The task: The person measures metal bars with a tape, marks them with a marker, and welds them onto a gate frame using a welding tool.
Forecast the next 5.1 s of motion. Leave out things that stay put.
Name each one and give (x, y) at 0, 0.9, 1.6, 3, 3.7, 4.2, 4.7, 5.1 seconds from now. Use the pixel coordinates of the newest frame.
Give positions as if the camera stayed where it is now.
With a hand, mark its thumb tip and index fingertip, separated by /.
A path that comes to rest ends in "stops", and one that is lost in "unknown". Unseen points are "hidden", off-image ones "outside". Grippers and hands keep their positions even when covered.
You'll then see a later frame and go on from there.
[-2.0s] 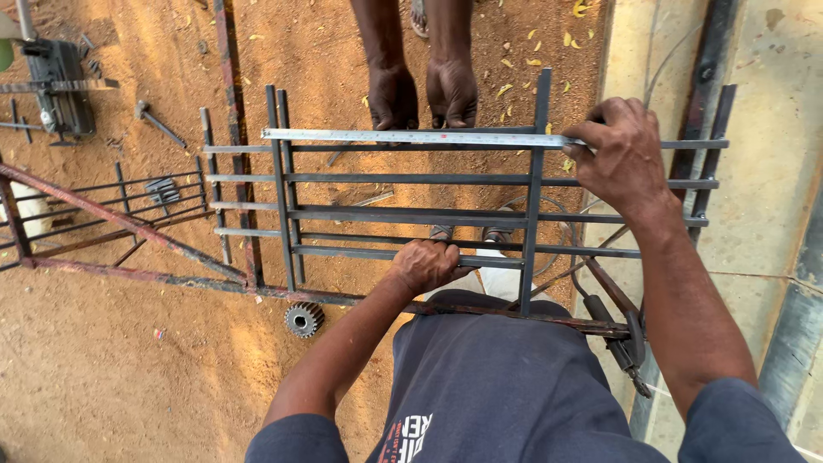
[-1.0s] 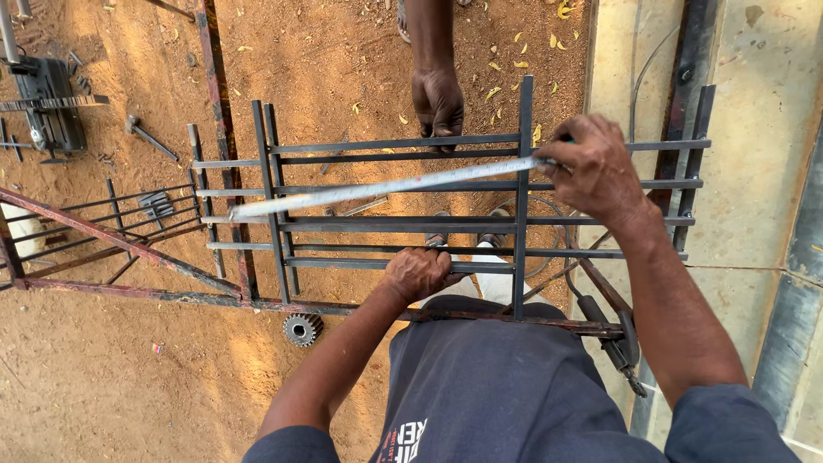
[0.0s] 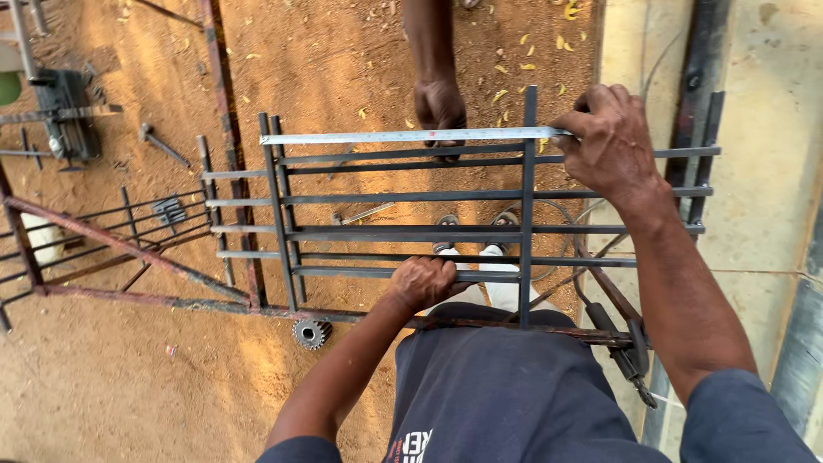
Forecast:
white and green tape measure: (570, 132) (571, 118) (571, 117) (577, 121) (579, 122) (573, 121) (582, 175) (736, 220)
right hand: (554, 141)/(557, 133) (554, 127)/(553, 119) (555, 131)/(559, 101) (560, 129)/(564, 120) (559, 131)/(563, 119) (559, 130)/(561, 119) (564, 185)/(564, 160) (733, 195)/(741, 181)

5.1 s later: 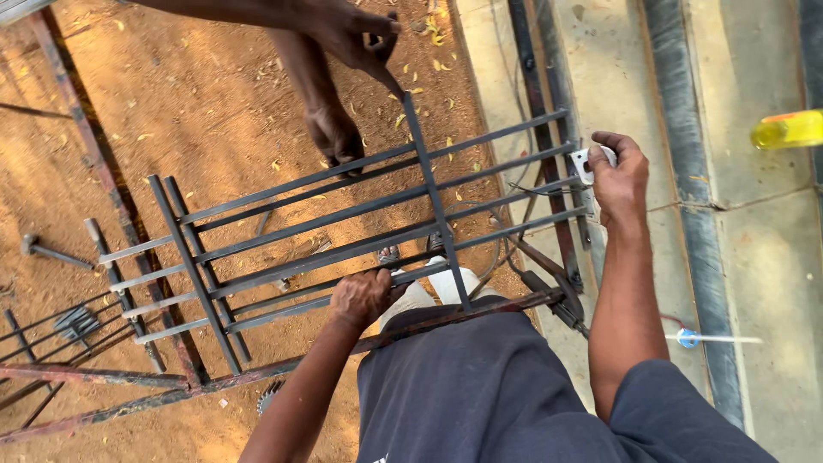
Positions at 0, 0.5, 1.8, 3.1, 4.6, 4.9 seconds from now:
white and green tape measure: (593, 163) (573, 170) (573, 181) stops
black welding electrode holder: (557, 298) (557, 298) (562, 304) (448, 365) (445, 345) (450, 343)
left hand: (406, 287)/(378, 288) (406, 284)/(380, 285) (410, 277)/(385, 273) (412, 269)/(403, 269) (429, 272)/(408, 271) (430, 270)/(409, 271)
right hand: (590, 148)/(592, 136) (577, 151)/(583, 147) (548, 298)/(561, 284) (416, 363)/(481, 325) (415, 350)/(481, 307) (420, 351)/(483, 305)

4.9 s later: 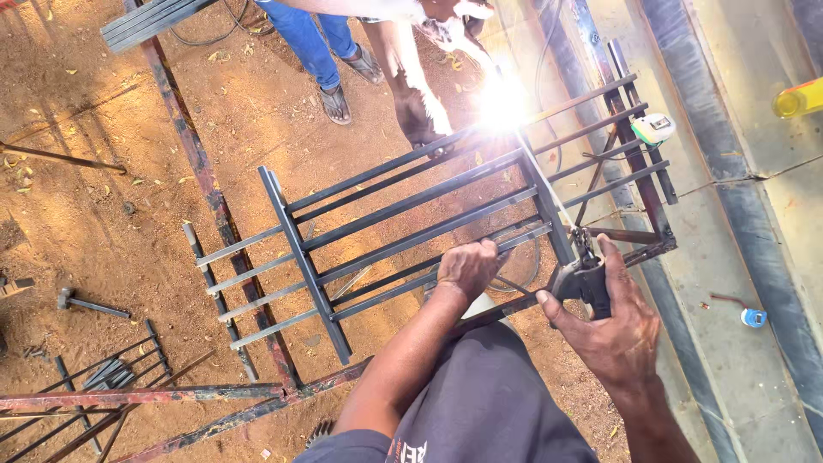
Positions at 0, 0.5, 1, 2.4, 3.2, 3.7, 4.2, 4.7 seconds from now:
black welding electrode holder: (585, 277) (577, 280) (562, 286) (718, 288) (651, 265) (635, 262) stops
left hand: (510, 248)/(485, 255) (506, 252)/(482, 254) (509, 252)/(483, 258) (504, 256)/(477, 258) (494, 252)/(470, 255) (485, 258)/(463, 260) (444, 263)/(442, 262) (363, 289)/(366, 286)
right hand: (545, 299)/(608, 238) (534, 301)/(597, 243) (526, 305)/(581, 245) (683, 289)/(711, 294) (635, 258)/(661, 258) (591, 278)/(621, 272) (524, 229)/(515, 213) (501, 232)/(502, 235)

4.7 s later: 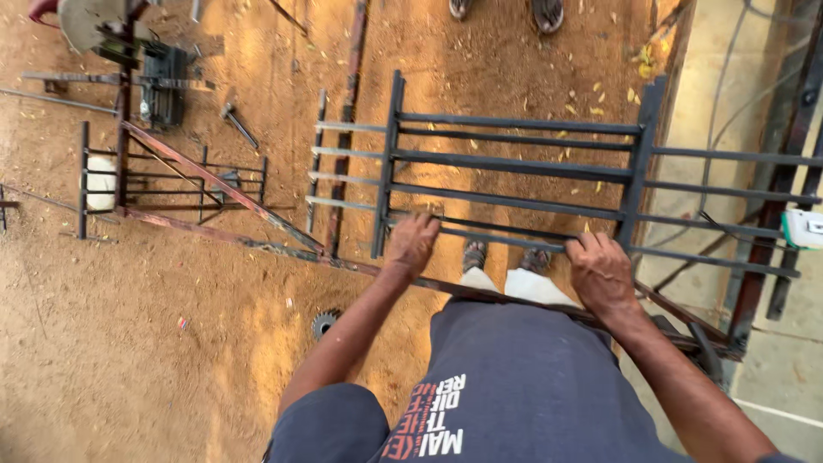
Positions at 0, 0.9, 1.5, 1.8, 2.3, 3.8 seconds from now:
white and green tape measure: (804, 229) (809, 233) (757, 250) (574, 270) (667, 344) (643, 359)
left hand: (427, 227)/(431, 226) (437, 235)/(434, 228) (503, 242)/(503, 237) (559, 254)/(559, 263) (425, 129)/(432, 131) (447, 129)/(450, 136)
right hand: (579, 251)/(578, 255) (777, 230)/outside (757, 257)/(774, 246) (563, 272)/(585, 249) (648, 340)/(657, 312) (615, 356)/(619, 338)

